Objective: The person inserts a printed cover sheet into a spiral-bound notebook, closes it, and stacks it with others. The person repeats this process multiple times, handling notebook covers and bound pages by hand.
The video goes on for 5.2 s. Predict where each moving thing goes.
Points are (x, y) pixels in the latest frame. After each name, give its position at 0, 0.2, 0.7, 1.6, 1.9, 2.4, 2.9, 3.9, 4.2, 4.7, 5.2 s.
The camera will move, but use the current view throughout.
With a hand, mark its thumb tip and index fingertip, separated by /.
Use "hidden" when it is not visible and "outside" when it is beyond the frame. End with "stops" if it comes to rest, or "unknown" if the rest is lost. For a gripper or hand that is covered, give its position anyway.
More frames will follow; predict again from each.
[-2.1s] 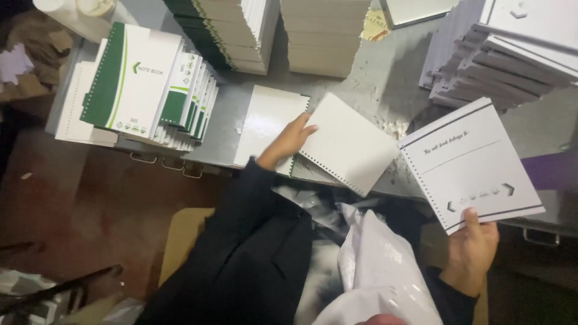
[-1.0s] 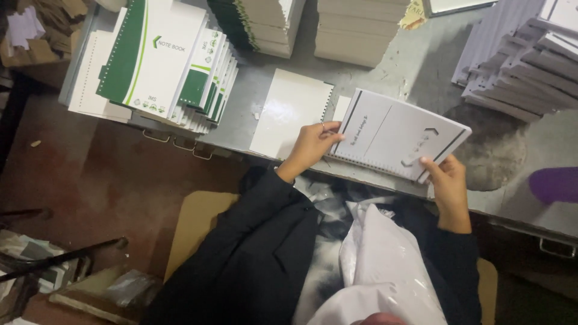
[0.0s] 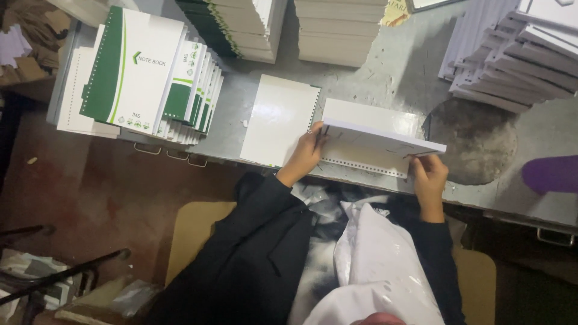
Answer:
printed block of punched pages: (381, 142) (382, 141) (383, 142) (374, 133) stops
left hand: (329, 136)/(333, 125) (328, 135)/(332, 125) (328, 136)/(333, 122) (328, 135)/(325, 125) (326, 140)/(322, 129) (326, 139)/(321, 128) (326, 140)/(321, 128) (328, 139)/(322, 127) (327, 139)/(322, 127) (330, 140)/(323, 127) (325, 168)/(319, 141)
right hand: (416, 158)/(416, 152) (417, 159)/(417, 152) (417, 159)/(417, 152) (405, 159)/(417, 146) (405, 159)/(419, 145) (404, 159)/(416, 144) (405, 160)/(416, 145) (407, 162)/(418, 147) (407, 161)/(417, 148) (408, 160)/(421, 144) (401, 176)/(419, 154)

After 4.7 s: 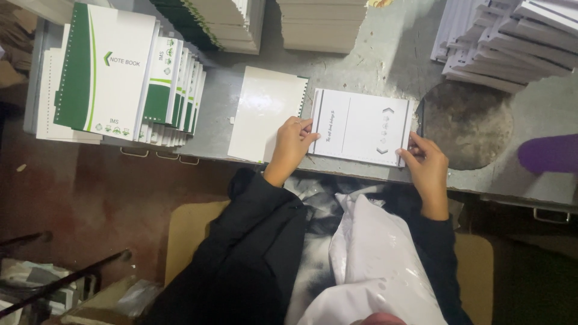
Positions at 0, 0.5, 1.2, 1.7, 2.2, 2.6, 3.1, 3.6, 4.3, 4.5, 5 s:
green and white notebook front cover: (267, 114) (267, 114) (267, 114) (267, 114) (267, 114) (267, 114) (270, 115) (271, 109) (370, 120) (365, 125) (362, 126)
left hand: (318, 135)/(311, 121) (315, 165)/(307, 137) (312, 158)/(307, 142) (310, 157)/(307, 143) (309, 158)/(306, 144) (306, 155)/(300, 139) (264, 151)/(241, 123) (192, 148)/(189, 120) (310, 139)/(309, 128) (309, 143)/(307, 133) (308, 145)/(308, 134)
right hand: (400, 151)/(412, 134) (393, 168)/(410, 145) (390, 169)/(405, 150) (391, 169)/(405, 151) (389, 170)/(406, 150) (389, 170)/(412, 148) (272, 181)/(264, 155) (291, 155)/(278, 141) (409, 149)/(427, 131) (404, 152)/(415, 134) (403, 151)/(412, 131)

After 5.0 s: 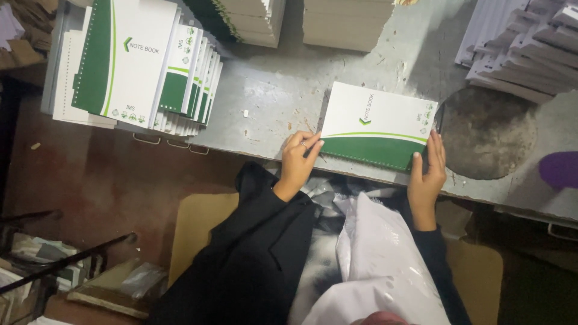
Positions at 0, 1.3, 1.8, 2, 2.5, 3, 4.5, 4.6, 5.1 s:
green and white notebook front cover: (377, 126) (377, 125) (377, 127) (378, 127) (378, 127) (376, 128) (361, 173) (365, 172) (370, 139)
left hand: (321, 142)/(322, 131) (322, 141)/(321, 132) (323, 142)/(322, 131) (322, 143)/(322, 131) (323, 143)/(322, 132) (320, 142)/(320, 136) (320, 175)/(320, 175) (319, 176)/(318, 173) (313, 141)/(311, 128)
right hand: (418, 154)/(429, 135) (420, 151)/(429, 133) (421, 152)/(429, 134) (422, 154)/(430, 134) (424, 158)/(429, 135) (422, 169)/(445, 148) (399, 204)/(407, 190) (399, 203)/(407, 189) (408, 155)/(410, 151)

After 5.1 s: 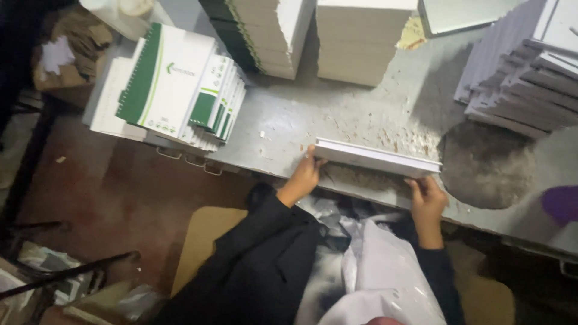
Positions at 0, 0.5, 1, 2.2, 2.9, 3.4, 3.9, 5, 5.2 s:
printed block of punched pages: (377, 155) (386, 138) hidden hidden hidden hidden hidden hidden hidden
green and white notebook front cover: (376, 163) (378, 155) (238, 123) (168, 72) (163, 69) stops
green and white notebook front cover: hidden hidden outside outside outside (277, 162) (294, 141) (307, 132) (307, 132)
plain white punched back cover: hidden outside outside outside outside outside outside (387, 142) (387, 142)
left hand: (322, 162)/(320, 150) (322, 159)/(319, 143) (185, 131)/(174, 105) (124, 73)/(121, 64) (105, 78)/(106, 68) (283, 167)/(284, 156) (288, 162)/(284, 152) (308, 176)/(320, 189) (308, 173)/(321, 186)
right hand: (412, 181)/(413, 178) (409, 181)/(419, 188) (293, 152)/(299, 137) (197, 101)/(212, 93) outside (326, 63)/(294, 51) (402, 25)/(392, 23) outside outside

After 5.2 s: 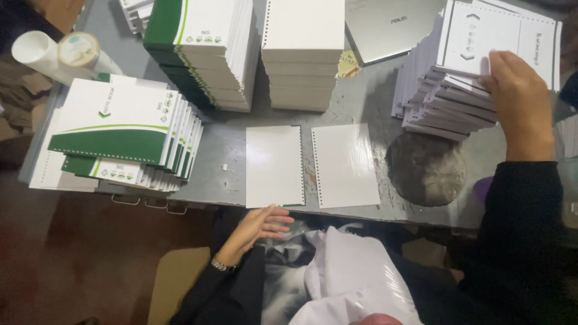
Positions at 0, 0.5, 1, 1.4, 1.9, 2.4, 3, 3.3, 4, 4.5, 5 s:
plain white punched back cover: (345, 165) (345, 165) (345, 165) (345, 165) (345, 165) (345, 165) (345, 165) (345, 165) (377, 183) (347, 177) (339, 184)
printed block of punched pages: (499, 43) (503, 39) (500, 43) (499, 42) (439, 124) (367, 221) (357, 258) (316, 199) (238, 165) (263, 168) (349, 172)
left hand: (275, 204)/(289, 214) (277, 204)/(290, 209) (277, 205)/(288, 208) (278, 207)/(288, 209) (276, 202)/(289, 203) (327, 178)/(365, 215) (349, 220)/(359, 228) (251, 223)/(267, 196) (195, 176)/(218, 160) (218, 167)/(226, 155) (312, 165)/(305, 149)
right hand: (485, 77)/(491, 56) (503, 69)/(490, 45) (432, 67)/(466, 55) (452, 63)/(458, 66) unknown

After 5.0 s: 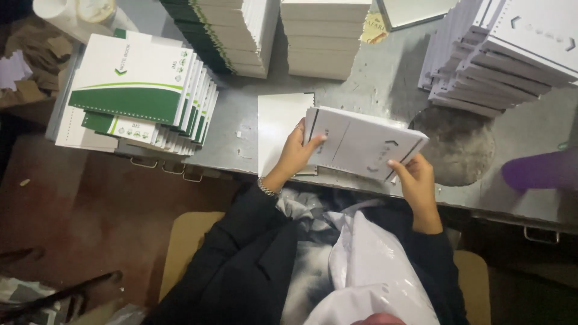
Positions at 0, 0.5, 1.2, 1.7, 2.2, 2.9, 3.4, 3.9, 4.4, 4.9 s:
green and white notebook front cover: (282, 129) (282, 129) (282, 129) (276, 128) (258, 132) stops
printed block of punched pages: (363, 144) (371, 141) (373, 136) (371, 141) (369, 137) (366, 149) (369, 141) stops
left hand: (325, 135)/(319, 118) (337, 137)/(330, 108) (326, 134)/(324, 124) (286, 178)/(278, 130) (332, 140)/(314, 108) (330, 135)/(329, 126) (331, 137)/(328, 120) (328, 139)/(326, 121) (323, 139)/(323, 126) (319, 138)/(322, 131)
right hand: (389, 159)/(393, 153) (398, 152)/(410, 131) (398, 161)/(399, 157) (393, 161)/(398, 152) (392, 160)/(395, 151) (398, 159)/(395, 138) (400, 158)/(403, 141) (405, 159)/(405, 148) (404, 161)/(406, 149) (400, 161)/(400, 151)

